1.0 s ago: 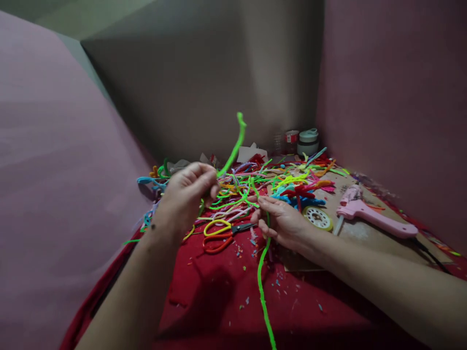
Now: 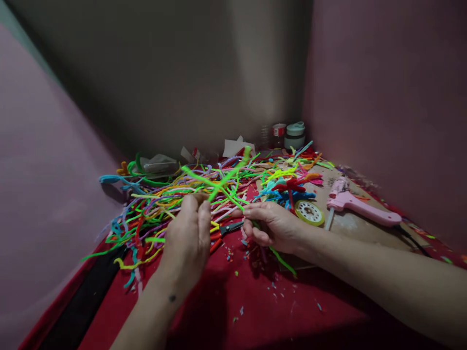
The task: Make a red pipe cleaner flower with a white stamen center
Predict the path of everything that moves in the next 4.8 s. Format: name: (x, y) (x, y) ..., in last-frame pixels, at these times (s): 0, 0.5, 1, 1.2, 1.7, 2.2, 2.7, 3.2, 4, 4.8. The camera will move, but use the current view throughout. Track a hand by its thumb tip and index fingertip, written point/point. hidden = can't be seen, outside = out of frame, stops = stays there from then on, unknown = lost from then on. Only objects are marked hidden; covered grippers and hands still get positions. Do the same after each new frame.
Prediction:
green pipe cleaner: (243, 211) (245, 223) (246, 217) (241, 224) (235, 223) (237, 225) (235, 222) (241, 239) (209, 236) (214, 237)
green pipe cleaner: (213, 195) (248, 205) (238, 213) (242, 215) (239, 217) (242, 218) (241, 211) (235, 216) (194, 196) (182, 194)
left hand: (214, 204)/(214, 203) (246, 221)/(236, 216) (235, 220)/(232, 225) (239, 220)/(234, 221) (235, 223)/(232, 233) (235, 224)/(239, 224) (228, 221)/(235, 222) (227, 243)/(232, 232) (192, 215)/(197, 225) (182, 202)/(186, 205)
right hand: (242, 214)/(236, 218) (240, 212)/(249, 241) (242, 209)/(251, 239) (238, 221)/(251, 248) (236, 224)/(236, 242) (238, 225)/(233, 239) (233, 216)/(232, 237) (225, 226)/(228, 249) (220, 252)/(217, 269) (233, 267)/(235, 260)

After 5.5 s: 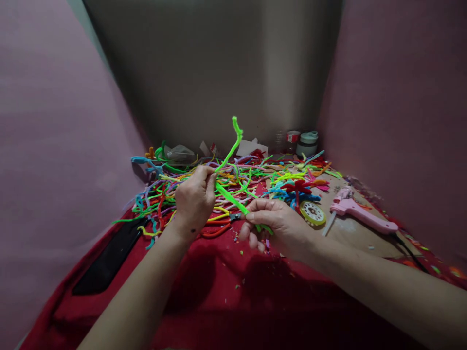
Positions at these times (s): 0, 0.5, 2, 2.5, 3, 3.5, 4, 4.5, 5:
green pipe cleaner: (235, 202) (248, 186) (243, 199) (242, 200) (240, 200) (238, 203) (241, 201) (243, 197) (241, 208)
green pipe cleaner: (220, 170) (246, 168) (236, 189) (230, 192) (237, 188) (236, 191) (235, 193) (245, 176) (236, 190)
scissors with red and yellow handles: (223, 223) (229, 217) hidden (216, 222) (214, 224) (213, 223) (214, 224) (219, 230) (217, 230)
left hand: (217, 174)/(217, 173) (216, 219)/(223, 220) unknown
right hand: (245, 217)/(251, 217) (253, 197)/(257, 197) (252, 213)/(255, 212) (254, 215)/(257, 214) (257, 214)/(258, 221) (257, 219)/(258, 222) (255, 213)/(255, 218) (254, 207)/(259, 215) (248, 219)/(251, 220)

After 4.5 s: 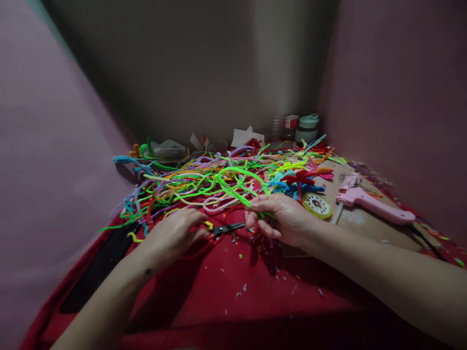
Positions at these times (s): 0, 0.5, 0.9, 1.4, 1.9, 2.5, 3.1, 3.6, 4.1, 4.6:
green pipe cleaner: (237, 195) (235, 209) (228, 206) (226, 207) (238, 190) (231, 189) (217, 208) (226, 210) (228, 204) (233, 198)
green pipe cleaner: (237, 172) (228, 188) (202, 178) (214, 191) (228, 180) (224, 182) (210, 199) (219, 203) (223, 199) (229, 193)
left hand: (208, 227)/(209, 226) (231, 190)/(221, 194) (215, 180)/(216, 186) (213, 179)/(219, 184) (233, 176)/(227, 183) (227, 173)/(218, 183) (192, 167)/(185, 173) (196, 172)/(188, 178) (187, 169)/(180, 175) (181, 167)/(181, 165)
right hand: (250, 207)/(256, 215) (244, 221)/(247, 221) (242, 223)/(249, 226) (234, 229)/(221, 229) (234, 196)/(238, 194) (230, 195)/(234, 200) (220, 216)/(221, 220) (228, 218)/(232, 218) (230, 213)/(237, 213) (235, 206)/(240, 208)

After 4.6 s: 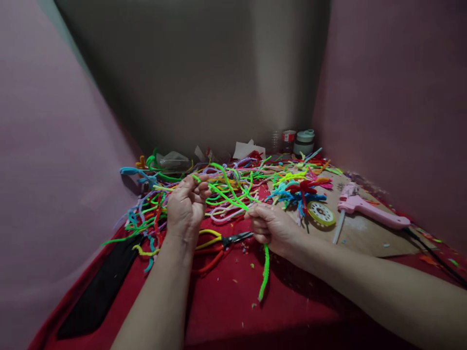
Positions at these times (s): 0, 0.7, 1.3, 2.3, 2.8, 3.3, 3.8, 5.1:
green pipe cleaner: (245, 207) (247, 209) (246, 213) (247, 212) (250, 207) (243, 217) (246, 209) (233, 212)
green pipe cleaner: (242, 202) (240, 202) (240, 206) (241, 205) (244, 199) (238, 211) (242, 201) (229, 204)
left hand: (194, 178)/(196, 176) (205, 183)/(207, 177) (199, 181)/(198, 178) (199, 176)/(198, 182) (250, 196)/(238, 208) (221, 182)/(218, 189) (247, 200)/(237, 212) (229, 195)/(210, 203)
right hand: (248, 215)/(252, 217) (250, 214)/(254, 217) (248, 217)/(254, 220) (248, 218)/(255, 221) (248, 211)/(254, 215) (243, 223)/(250, 227) (248, 213)/(247, 217) (242, 214)/(238, 225)

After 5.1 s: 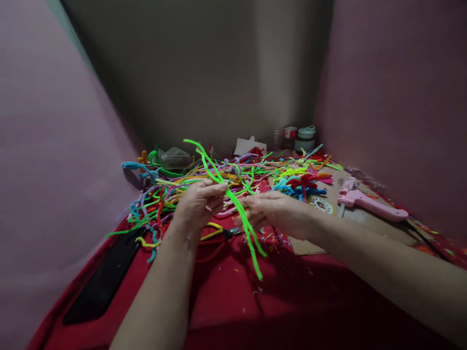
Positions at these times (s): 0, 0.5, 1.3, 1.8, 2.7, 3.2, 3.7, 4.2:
green pipe cleaner: (235, 203) (243, 196) (253, 191) (254, 196) (255, 187) (249, 195) (243, 198) (245, 202)
green pipe cleaner: (231, 195) (238, 191) (242, 192) (245, 196) (245, 197) (241, 189) (239, 191) (240, 197)
left hand: (231, 187)/(213, 195) (242, 186)/(230, 194) (249, 195)/(254, 191) (246, 199)/(253, 201) (244, 207)/(247, 198) (245, 196)/(247, 199) (249, 199)/(241, 206) (245, 199)/(234, 209)
right hand: (243, 205)/(240, 215) (241, 198)/(242, 201) (253, 195)/(256, 197) (253, 201)/(257, 203) (257, 191)/(263, 198) (252, 198)/(258, 204) (252, 203)/(250, 212) (246, 210)/(255, 224)

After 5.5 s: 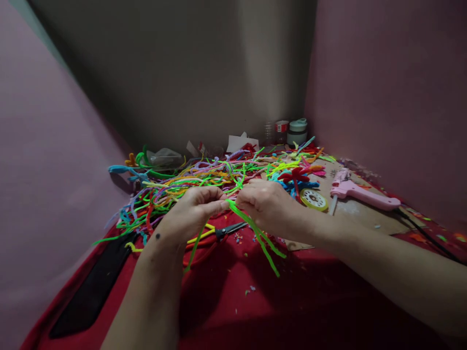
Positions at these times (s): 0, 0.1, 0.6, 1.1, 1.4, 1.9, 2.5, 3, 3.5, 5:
green pipe cleaner: (247, 219) (249, 221) (255, 215) (250, 218) (257, 219) (241, 213) (237, 203) (233, 204) (235, 200) (231, 200)
green pipe cleaner: (242, 216) (245, 216) (249, 212) (247, 220) (254, 222) (239, 214) (235, 203) (231, 203) (233, 198) (229, 199)
left hand: (232, 205)/(227, 210) (232, 203)/(228, 208) (235, 198)/(230, 199) (236, 193)/(233, 195) (235, 190)/(234, 190) (226, 184)/(225, 191) (236, 189)/(226, 206) (230, 186)/(221, 199) (239, 192)/(230, 206) (225, 185)/(214, 193)
right hand: (245, 202)/(245, 213) (243, 205)/(243, 215) (237, 205)/(241, 215) (233, 204)/(233, 210) (235, 205)/(235, 212) (232, 216)/(233, 220) (233, 210)/(233, 214) (233, 215)/(233, 222) (235, 211)/(236, 214) (238, 213)/(238, 220)

